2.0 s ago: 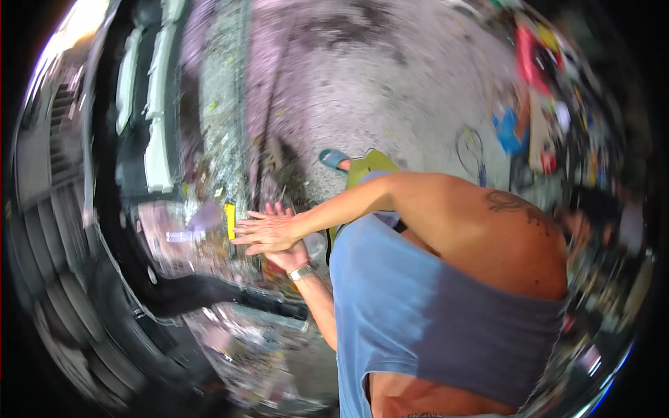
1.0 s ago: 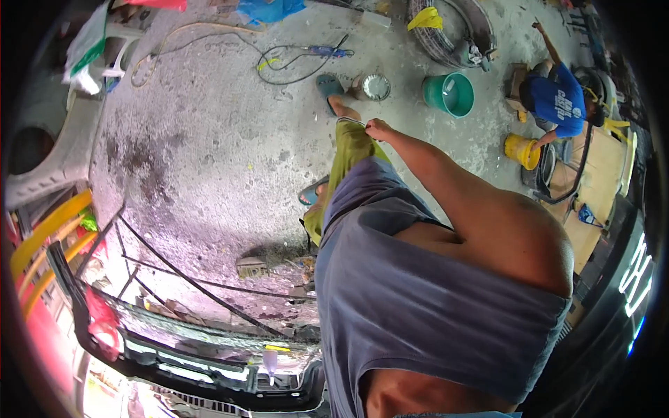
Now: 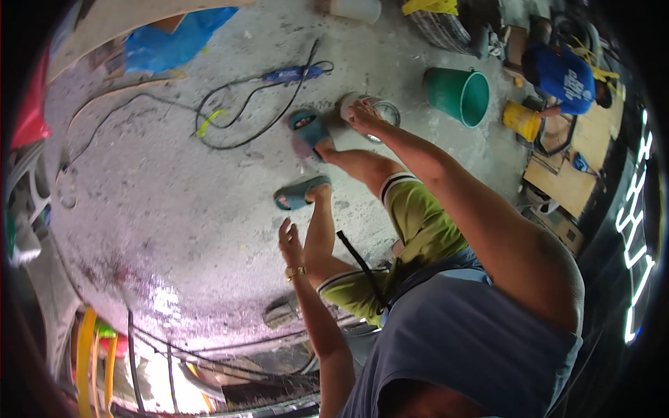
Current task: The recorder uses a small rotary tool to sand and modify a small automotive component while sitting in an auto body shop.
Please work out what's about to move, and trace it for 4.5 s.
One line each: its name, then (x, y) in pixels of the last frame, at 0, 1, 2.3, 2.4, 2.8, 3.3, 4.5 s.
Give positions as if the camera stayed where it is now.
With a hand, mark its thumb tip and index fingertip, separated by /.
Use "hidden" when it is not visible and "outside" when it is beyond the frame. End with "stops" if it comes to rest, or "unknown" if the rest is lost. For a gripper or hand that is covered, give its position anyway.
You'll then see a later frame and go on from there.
left hand: (294, 226)/(288, 219) (218, 249)/(212, 245) (183, 230)/(165, 233) (186, 231)/(169, 235) (198, 218)/(182, 215) (247, 183)/(233, 178) (204, 164)/(184, 158)
right hand: (353, 120)/(349, 111) (377, 93)/(370, 87) (378, 73)/(371, 69) (367, 54)/(358, 49) (254, 37)/(230, 33) (85, 47)/(83, 46) (177, 135)/(168, 139)

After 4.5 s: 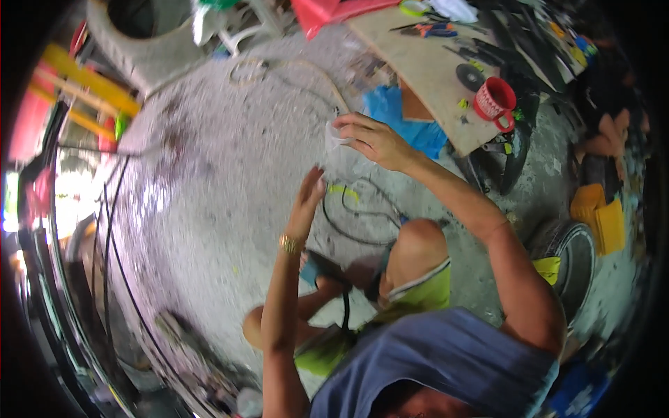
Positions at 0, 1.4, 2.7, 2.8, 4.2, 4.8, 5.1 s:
rotary tool handpiece on flexible shaft: hidden (437, 221) (224, 224) (226, 223) (268, 205) (260, 215) (256, 218)
clear plastic bag: (338, 138) (331, 255) (331, 255) (331, 255) (322, 186) (333, 174) (332, 178)
small metal wrench: hidden hidden hidden hidden (327, 192) (347, 188) (345, 195)
left hand: (323, 185)/(317, 168) (324, 262)/(322, 246) (249, 221)/(257, 221) (251, 222)/(259, 222) (285, 199)/(289, 202) (296, 207)/(293, 213) (292, 209)/(290, 206)
right hand: (349, 145)/(345, 138) (425, 226)/(426, 233) (331, 244)/(328, 236) (328, 245)/(326, 238) (316, 203)/(310, 197) (335, 201)/(324, 189) (327, 207)/(318, 194)

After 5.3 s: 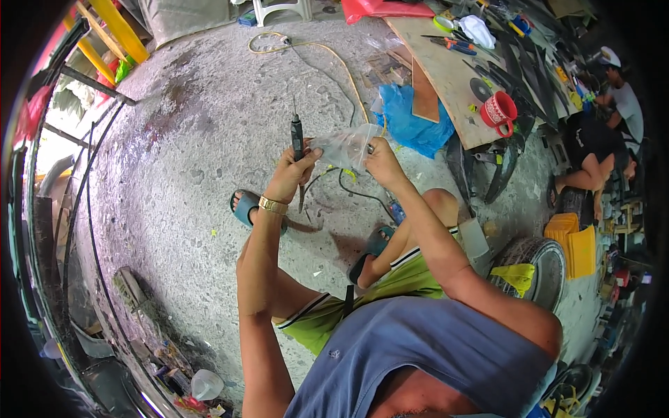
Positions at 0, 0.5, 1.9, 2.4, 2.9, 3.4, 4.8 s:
rotary tool handpiece on flexible shaft: (297, 138) (297, 140) (304, 155) (309, 148) (311, 145) (310, 149) (330, 158)
clear plastic bag: (345, 146) (345, 146) (351, 175) (356, 152) (360, 147) (360, 146) (365, 162)
small metal wrench: (370, 149) (368, 149) (382, 168) (424, 149) (422, 153) (421, 151) (385, 164)
left hand: (319, 151)/(318, 146) (318, 151)/(318, 156) (319, 165)/(318, 157) (334, 166)/(328, 160) (336, 162)/(323, 163) (337, 162)/(320, 167) (351, 180)/(346, 161)
right hand: (349, 154)/(343, 142) (346, 151)/(339, 141) (366, 167)/(370, 169) (404, 143)/(406, 146) (409, 150)/(398, 143) (401, 144)/(396, 145) (363, 172)/(359, 159)

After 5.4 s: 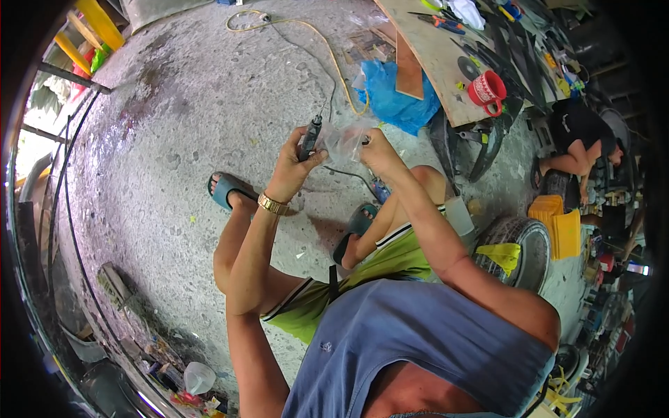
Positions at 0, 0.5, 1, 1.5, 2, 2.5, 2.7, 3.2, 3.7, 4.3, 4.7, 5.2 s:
rotary tool handpiece on flexible shaft: (310, 138) (312, 140) (304, 138) (297, 134) (289, 135) (292, 162) (306, 179) (306, 129) (281, 135) (274, 135) (271, 139) (281, 139)
clear plastic bag: (345, 141) (344, 146) (337, 145) (339, 139) (329, 146) (325, 171) (324, 186) (322, 194) stops
small metal wrench: (365, 140) (364, 147) (360, 146) (370, 143) (368, 139) (352, 168) (354, 162) (362, 137) (348, 119) (334, 123) stops
thin rotary tool bit: hidden hidden hidden hidden hidden hidden hidden (339, 145) (320, 136) (312, 139) (306, 140) (298, 132)
left hand: (328, 154)/(320, 135) (326, 156)/(314, 126) (325, 155)/(308, 119) (318, 155)/(308, 125) (307, 155)/(302, 135) (305, 180)/(299, 169) (306, 184)/(296, 175) (298, 149)/(300, 133) (293, 132)/(290, 122) (258, 118)/(279, 119) (258, 120)/(276, 122) (266, 120)/(274, 122)
right hand: (343, 150)/(341, 140) (339, 153)/(336, 141) (337, 154)/(336, 142) (347, 145)/(347, 135) (350, 143)/(354, 144) (347, 159)/(347, 164) (344, 181)/(346, 186) (341, 142)/(338, 141) (324, 122)/(325, 125) (308, 129)/(311, 133) (307, 129)/(310, 132) (304, 128)/(303, 129)

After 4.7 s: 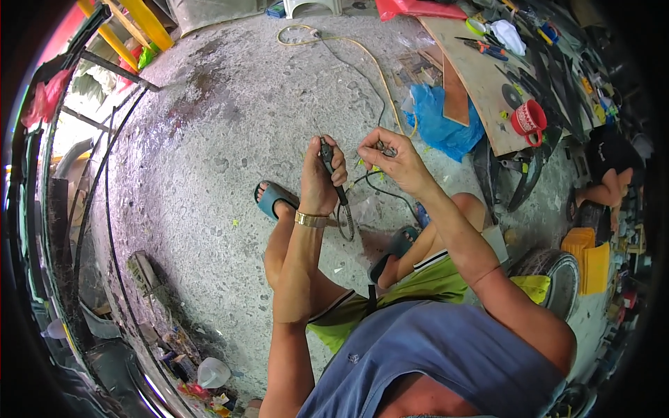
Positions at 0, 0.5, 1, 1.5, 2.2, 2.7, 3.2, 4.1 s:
rotary tool handpiece on flexible shaft: (327, 158) (336, 158) (331, 162) (336, 171) (339, 163) (342, 162) (344, 161) (340, 153)
small metal wrench: (386, 150) (384, 150) (365, 153) (377, 156) (389, 158) (390, 163) (384, 158) (371, 149)
thin rotary tool bit: (361, 162) (354, 153) (338, 149) (347, 154) (357, 159) hidden hidden hidden
left hand: (316, 138)/(332, 142) (323, 139)/(330, 141) (321, 142)/(329, 145) (330, 147)/(331, 149) (343, 151)/(350, 145) (345, 157)/(352, 157) (349, 167)/(350, 161) (335, 148)/(347, 157)
right hand: (362, 152)/(365, 155) (359, 150)/(359, 151) (346, 152)/(347, 148) (341, 164)/(343, 158) (369, 156)/(367, 154) (374, 167)/(372, 164) (382, 169)/(377, 167) (367, 158)/(361, 151)

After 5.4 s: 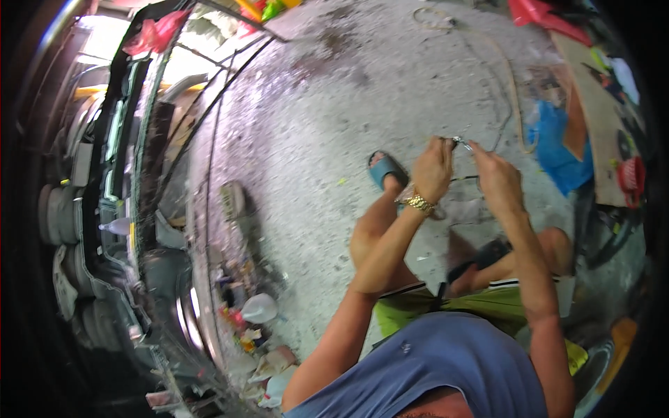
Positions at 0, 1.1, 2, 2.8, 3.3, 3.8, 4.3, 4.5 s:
rotary tool handpiece on flexible shaft: (450, 145) (473, 159) (478, 165) (469, 159) (477, 170) (472, 163) (466, 165) (464, 164)
small metal wrench: (465, 145) (498, 138) (493, 144) (485, 136) (492, 150) (494, 141) (492, 155) (490, 148)
left hand: (448, 143)/(446, 145) (484, 161)/(471, 157) (486, 171)/(472, 163) (475, 165)/(463, 156) (482, 176)/(475, 166) (477, 172)/(464, 162) (474, 173)/(460, 164) (471, 173)/(459, 163)
right hand: (480, 160)/(473, 144) (502, 131)/(500, 148) (487, 157)/(491, 160) (479, 151)/(482, 150) (486, 164)/(487, 160) (487, 156)/(492, 164) (480, 165)/(481, 165) (478, 168)/(478, 165)

